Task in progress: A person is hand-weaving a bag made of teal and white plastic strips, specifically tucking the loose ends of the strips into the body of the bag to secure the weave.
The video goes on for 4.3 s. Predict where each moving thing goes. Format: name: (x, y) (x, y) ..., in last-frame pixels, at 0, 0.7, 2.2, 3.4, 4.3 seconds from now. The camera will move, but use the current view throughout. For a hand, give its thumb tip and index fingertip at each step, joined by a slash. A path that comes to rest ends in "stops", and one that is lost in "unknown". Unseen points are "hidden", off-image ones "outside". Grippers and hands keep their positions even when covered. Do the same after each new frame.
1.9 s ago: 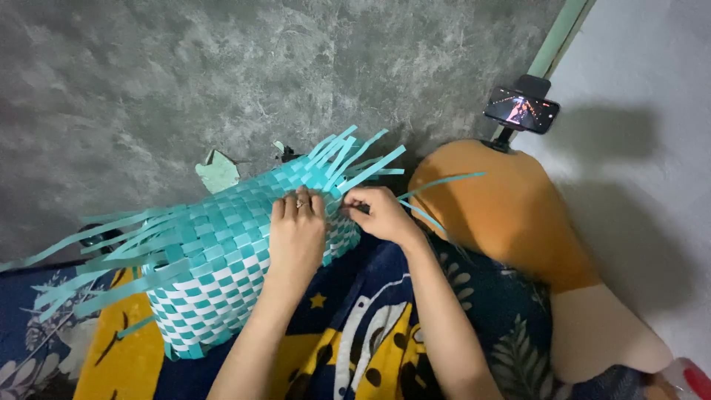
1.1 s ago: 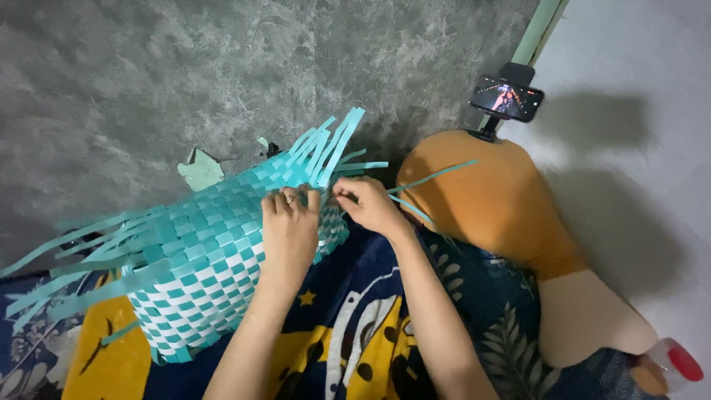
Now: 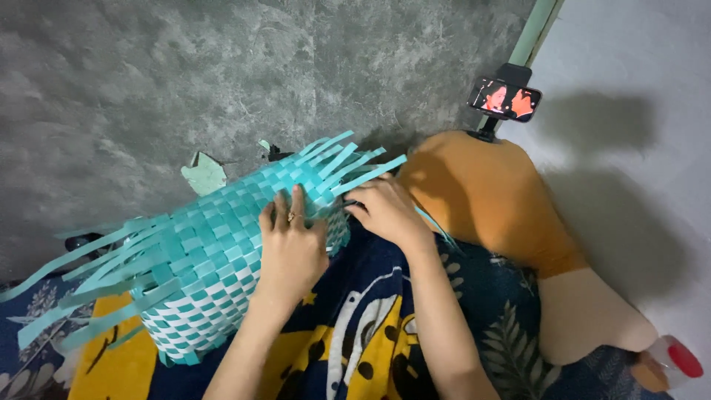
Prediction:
teal and white woven bag: (228, 256) (218, 254) (226, 256) (227, 255) (234, 240)
thin teal plastic strip: (422, 213) hidden (407, 206) (387, 198) (386, 199)
left hand: (320, 227)/(311, 236) (311, 238)/(304, 193) (307, 239)/(305, 203) (317, 236)/(296, 196) (272, 280)/(251, 303)
right hand: (348, 207)/(349, 208) (335, 230)/(340, 232) (340, 216)/(357, 222) (326, 219)/(331, 225) (313, 237)/(304, 216)

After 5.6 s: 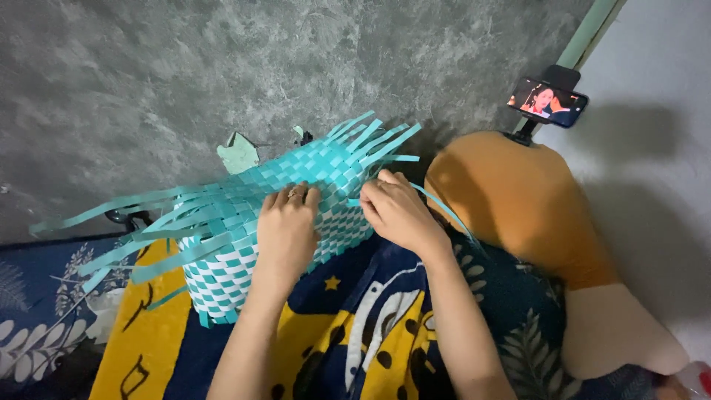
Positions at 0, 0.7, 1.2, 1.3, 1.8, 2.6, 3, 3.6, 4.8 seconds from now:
left hand: (312, 236)/(312, 196) (329, 222)/(318, 199) (324, 235)/(321, 232) (323, 245)/(325, 250) (314, 290)/(291, 310) (319, 242)/(318, 192) (317, 245)/(316, 190) (316, 245)/(314, 188) (317, 243)/(311, 183)
right hand: (364, 199)/(376, 212) (353, 208)/(343, 211) (348, 206)/(344, 208) (342, 221)/(328, 210) (328, 250)/(317, 246) (366, 214)/(375, 228) (365, 218)/(382, 230) (345, 227)/(358, 237) (354, 215)/(364, 223)

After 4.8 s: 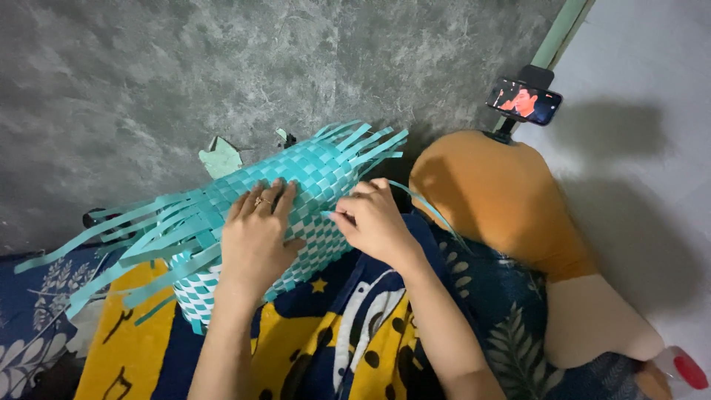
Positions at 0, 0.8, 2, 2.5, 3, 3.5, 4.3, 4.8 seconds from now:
thin teal plastic strip: (396, 184) (388, 182) (378, 185) (380, 184) (389, 185) (388, 184) (383, 184) (377, 182)
left hand: (301, 245)/(293, 186) (299, 245)/(293, 186) (297, 244)/(289, 189) (294, 243)/(288, 188) (300, 236)/(279, 194) (300, 235)/(294, 228) (280, 294)/(262, 293) (271, 247)/(270, 191)
right hand: (337, 216)/(346, 224) (336, 218)/(353, 230) (336, 215)/(356, 230) (321, 218)/(333, 232) (327, 220)/(333, 222) (307, 226)/(314, 220) (305, 271)/(294, 266) (322, 215)/(327, 230)

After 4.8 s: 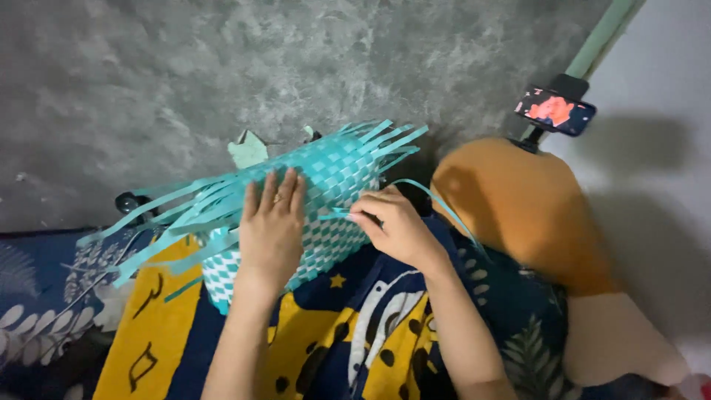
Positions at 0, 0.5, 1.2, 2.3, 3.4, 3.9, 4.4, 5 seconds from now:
teal and white woven bag: (283, 217) (286, 219) (284, 221) (283, 221) (279, 241) (283, 243) (279, 251) (274, 248)
thin teal plastic strip: (409, 181) (404, 182) (410, 181) (405, 183) hidden (435, 212) stops
navy and yellow giraffe blanket: (349, 320) (349, 320) (349, 320) (349, 320) (349, 320) (349, 320) (349, 320) (345, 340)
left hand: (296, 239)/(300, 184) (288, 222)/(301, 191) (317, 232)/(304, 209) (296, 231)/(303, 219) (197, 285)/(180, 289) (228, 266)/(211, 269) (227, 273)/(209, 277) (229, 266)/(213, 269)
right hand: (351, 211)/(355, 226) (349, 215)/(355, 228) (328, 216)/(333, 201) (330, 221)/(334, 224) (312, 197)/(319, 174) (441, 204)/(439, 179) (407, 223)/(413, 219) (394, 223)/(398, 201)

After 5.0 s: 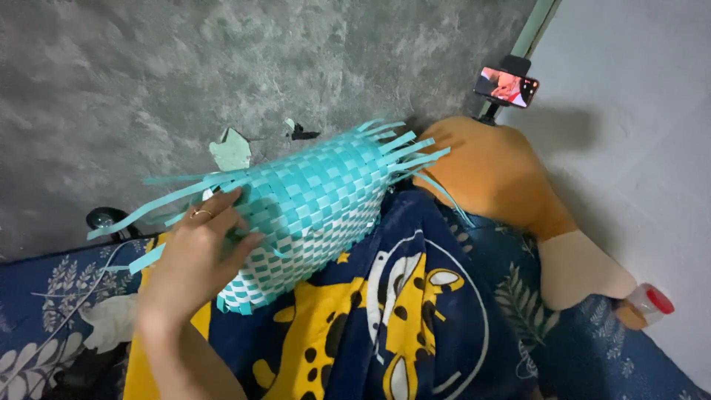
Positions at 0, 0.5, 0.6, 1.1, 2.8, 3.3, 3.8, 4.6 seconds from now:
teal and white woven bag: (298, 218) (295, 212) (293, 210) (298, 204) (311, 199) (326, 205) (322, 209) (301, 200)
thin teal plastic strip: (428, 180) (428, 180) (428, 180) (428, 180) (426, 161) (435, 166) (433, 167) (404, 158)
navy and yellow giraffe blanket: (364, 300) (379, 298) (372, 294) (360, 298) stops
right hand: (411, 174)/(409, 157) (696, 223)/(686, 228) (584, 240)/(573, 244) (352, 246)/(350, 220) (321, 235)/(325, 244) (334, 237)/(337, 244) (335, 230)/(335, 239) (335, 195)/(335, 202)

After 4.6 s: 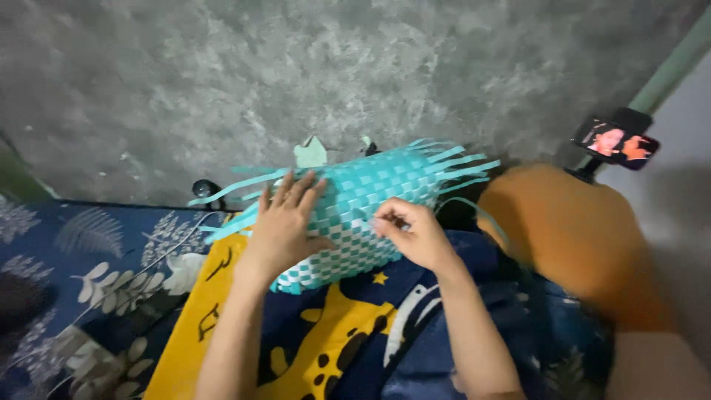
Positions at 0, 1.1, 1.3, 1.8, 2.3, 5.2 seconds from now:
teal and white woven bag: (344, 217) (344, 210) (348, 211) (347, 211) (354, 214) (360, 230)
thin teal plastic strip: (460, 200) (455, 193) (459, 193) (454, 193) (471, 196) (499, 218)
left hand: (333, 251)/(324, 184) (328, 244)/(323, 187) (333, 248)/(330, 190) (340, 240)/(345, 200) (340, 251)/(346, 203) (165, 243)/(182, 212)
right hand: (375, 220)/(373, 227) (352, 232)/(359, 237) (361, 233)/(366, 239) (365, 231)/(372, 236) (364, 236)/(376, 244) (322, 250)/(338, 197)

